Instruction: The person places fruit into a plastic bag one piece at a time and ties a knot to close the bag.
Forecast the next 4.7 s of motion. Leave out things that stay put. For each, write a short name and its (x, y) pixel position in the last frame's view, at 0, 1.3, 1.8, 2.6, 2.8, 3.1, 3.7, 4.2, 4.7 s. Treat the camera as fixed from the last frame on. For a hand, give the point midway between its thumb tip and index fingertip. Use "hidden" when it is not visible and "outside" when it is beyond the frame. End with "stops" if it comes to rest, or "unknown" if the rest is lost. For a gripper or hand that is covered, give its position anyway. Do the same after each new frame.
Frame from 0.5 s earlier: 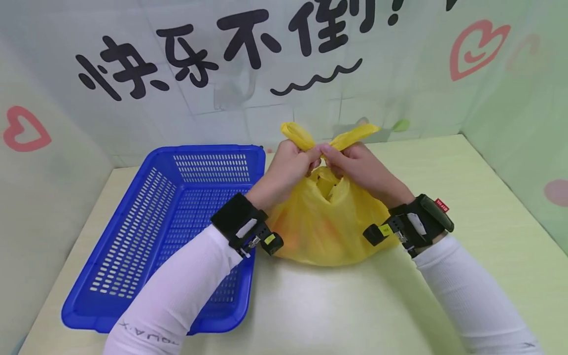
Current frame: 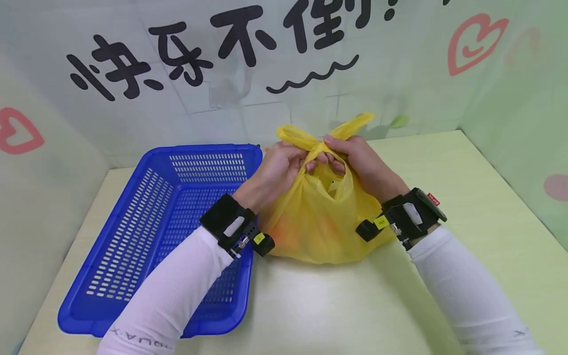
left hand: (308, 151) (316, 168) (315, 170) (317, 166) (317, 157) (312, 158) (307, 149) stops
right hand: (320, 148) (316, 164) (319, 178) (318, 158) (322, 155) (324, 162) (320, 165) (334, 153) (340, 158)

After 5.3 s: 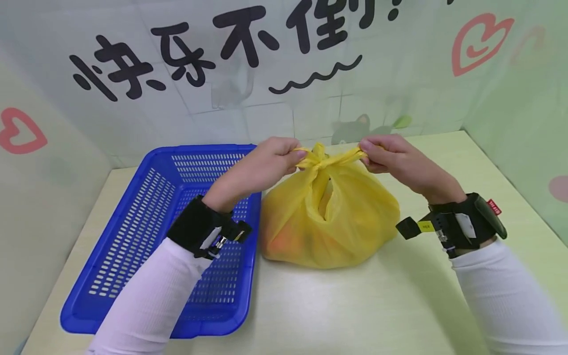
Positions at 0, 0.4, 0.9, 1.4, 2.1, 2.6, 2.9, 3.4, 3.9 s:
left hand: (298, 161) (303, 152) (295, 147) (280, 158) (268, 165) (264, 168) (263, 170) (261, 173) (258, 172)
right hand: (360, 157) (355, 149) (360, 149) (370, 167) (375, 180) (380, 193) (384, 201) (387, 209) (388, 209)

